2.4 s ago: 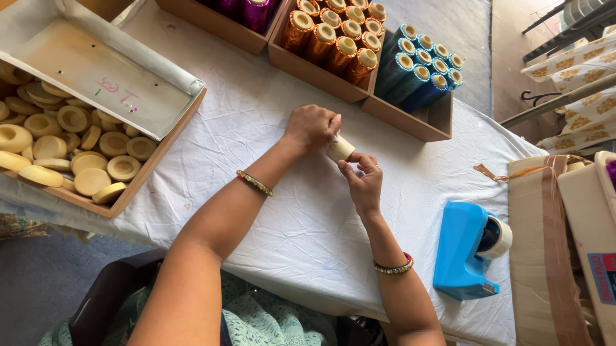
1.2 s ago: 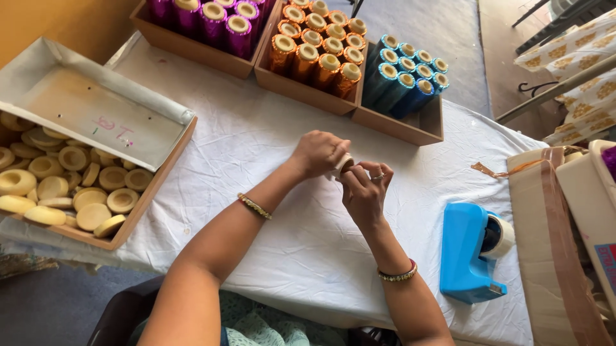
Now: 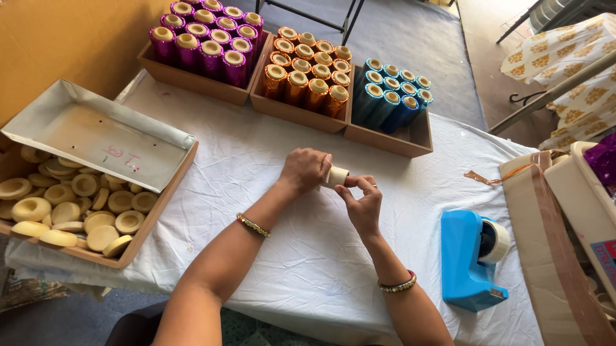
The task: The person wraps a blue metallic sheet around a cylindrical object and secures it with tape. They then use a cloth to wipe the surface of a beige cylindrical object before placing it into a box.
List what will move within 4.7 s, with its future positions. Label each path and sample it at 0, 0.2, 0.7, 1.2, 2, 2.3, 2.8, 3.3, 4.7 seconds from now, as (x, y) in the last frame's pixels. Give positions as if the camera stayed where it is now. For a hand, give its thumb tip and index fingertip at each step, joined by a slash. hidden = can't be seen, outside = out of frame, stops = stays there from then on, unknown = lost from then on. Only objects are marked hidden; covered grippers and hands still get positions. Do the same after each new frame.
small white cloth: (323, 176) (339, 186) (326, 177) (323, 173) (330, 180) (324, 171) (329, 177) (337, 187) (328, 186)
left hand: (331, 155)/(324, 167) (344, 162)/(338, 178) (331, 154)/(325, 167) (330, 150)/(324, 168) (339, 157)/(333, 171) (331, 152)/(324, 164) (338, 154)/(332, 169) (348, 162)/(343, 174) (343, 160)/(340, 173)

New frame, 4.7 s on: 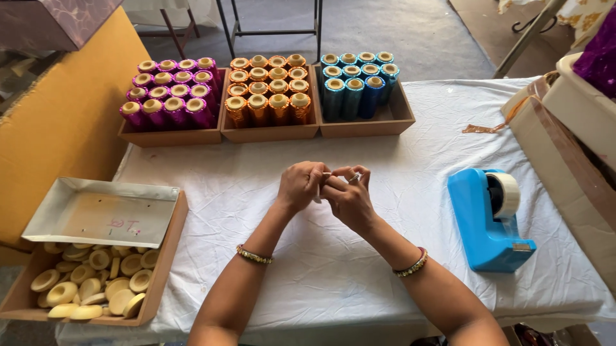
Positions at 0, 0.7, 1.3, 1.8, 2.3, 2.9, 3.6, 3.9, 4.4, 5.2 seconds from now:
small white cloth: (318, 192) (305, 177) (309, 180) (312, 182) (316, 176) hidden hidden (307, 174) (320, 178) (324, 184)
left hand: (321, 164)/(327, 176) (305, 153)/(308, 169) (324, 165)/(328, 172) (310, 161)/(312, 176) (317, 151)/(319, 169) (331, 159)/(330, 169) (328, 162)/(329, 172) (312, 157)/(313, 166) (317, 154)/(319, 151) (322, 162)/(324, 170)
right hand: (321, 191)/(322, 192) (318, 193)/(326, 186) (324, 193)/(326, 187) (322, 193)/(331, 185) (328, 176)/(330, 180) (323, 183)/(322, 179) (322, 188)/(321, 187) (324, 186)/(331, 180) (323, 186)/(329, 184) (324, 187)/(324, 188)

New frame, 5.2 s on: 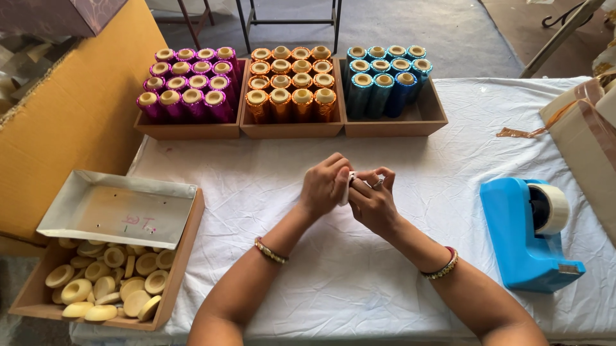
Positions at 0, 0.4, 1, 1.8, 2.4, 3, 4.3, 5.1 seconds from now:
small white cloth: (346, 188) (333, 177) (330, 178) (335, 177) (327, 175) (340, 182) (344, 188) (344, 193)
left hand: (347, 165)/(347, 174) (333, 160)/(332, 168) (332, 158)/(333, 168) (335, 159)/(333, 170) (328, 157)/(330, 167) (341, 156)/(341, 171) (346, 164)/(343, 179) (346, 164)/(344, 180)
right hand: (345, 191)/(346, 192) (342, 191)/(356, 183) (343, 194)/(352, 183) (344, 188)/(355, 184) (342, 191)/(355, 185) (349, 188)/(348, 190) (342, 199)/(347, 197) (346, 195)/(345, 198)

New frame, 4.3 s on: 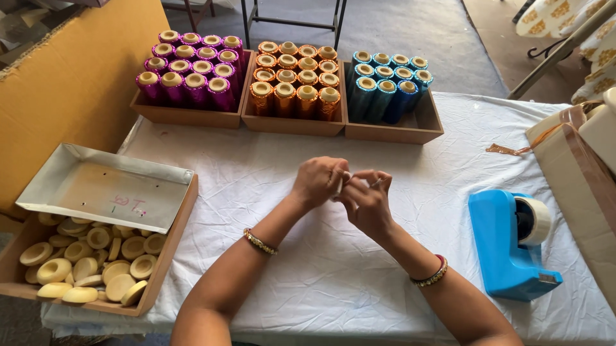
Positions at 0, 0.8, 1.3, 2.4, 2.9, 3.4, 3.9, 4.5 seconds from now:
beige wooden cylinder: (334, 180) (335, 180) (332, 176) (335, 187) (360, 169) (342, 177) (334, 190) (336, 186)
small white cloth: (340, 185) (340, 190) (327, 175) (331, 186) (315, 158) (333, 176) (318, 171) (319, 175)
left hand: (345, 162)/(339, 176) (345, 161)/(341, 177) (329, 154)/(328, 166) (333, 160)/(353, 172) (299, 142)/(317, 139) (326, 153)/(327, 149) (321, 154)/(326, 154) (318, 149)/(323, 150)
right hand: (336, 196)/(342, 194) (341, 192)/(340, 195) (337, 190)/(347, 183) (329, 199)/(344, 178) (358, 181)/(360, 152) (338, 192)/(339, 167) (327, 203)/(329, 175) (333, 195)/(332, 174)

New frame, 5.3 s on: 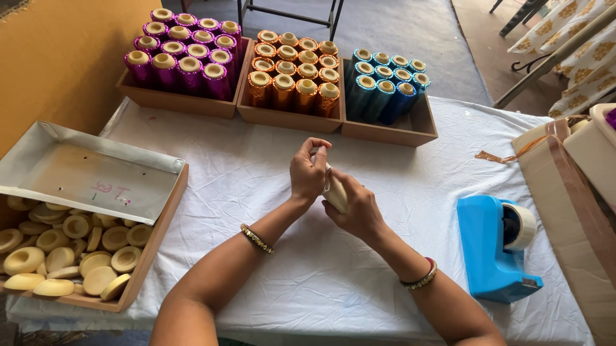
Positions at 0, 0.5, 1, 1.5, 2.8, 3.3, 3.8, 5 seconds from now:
right hand: (327, 203)/(331, 170) (325, 205)/(330, 171) (323, 204)/(331, 166) (324, 206)/(332, 168) (327, 204)/(327, 169) (325, 204)/(328, 165) (325, 203)/(328, 167) (339, 198)/(330, 168)

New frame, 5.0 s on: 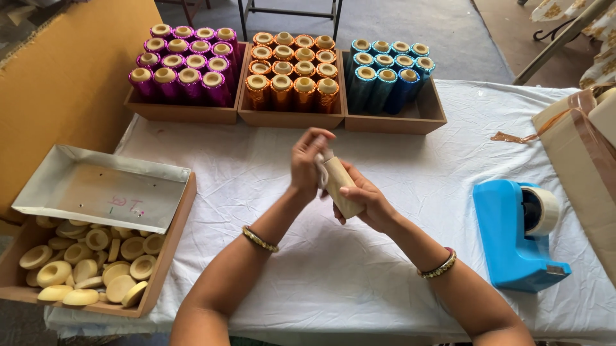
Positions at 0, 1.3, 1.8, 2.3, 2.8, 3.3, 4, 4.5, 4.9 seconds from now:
beige wooden cylinder: (343, 186) (334, 171) (343, 166) (339, 167) (339, 172) (342, 167) (348, 175) (356, 176) (353, 182)
small white cloth: (322, 165) hidden hidden (334, 175) (336, 162) (338, 150) (349, 154) (353, 153) (344, 168)
left hand: (321, 137)/(329, 139) (342, 146)/(355, 155) (337, 144)/(344, 158) (342, 147)/(347, 154) (348, 149)/(363, 159) (321, 136)/(341, 135) (331, 143)/(356, 145) (357, 162)/(349, 156) (356, 158)/(355, 147)
right hand: (343, 191)/(332, 160) (336, 185)/(344, 182) (341, 181)/(352, 168) (346, 178)/(356, 175) (341, 185)/(355, 183) (340, 181)/(353, 161) (334, 182)/(345, 163) (349, 175)/(352, 158) (336, 188)/(345, 170)

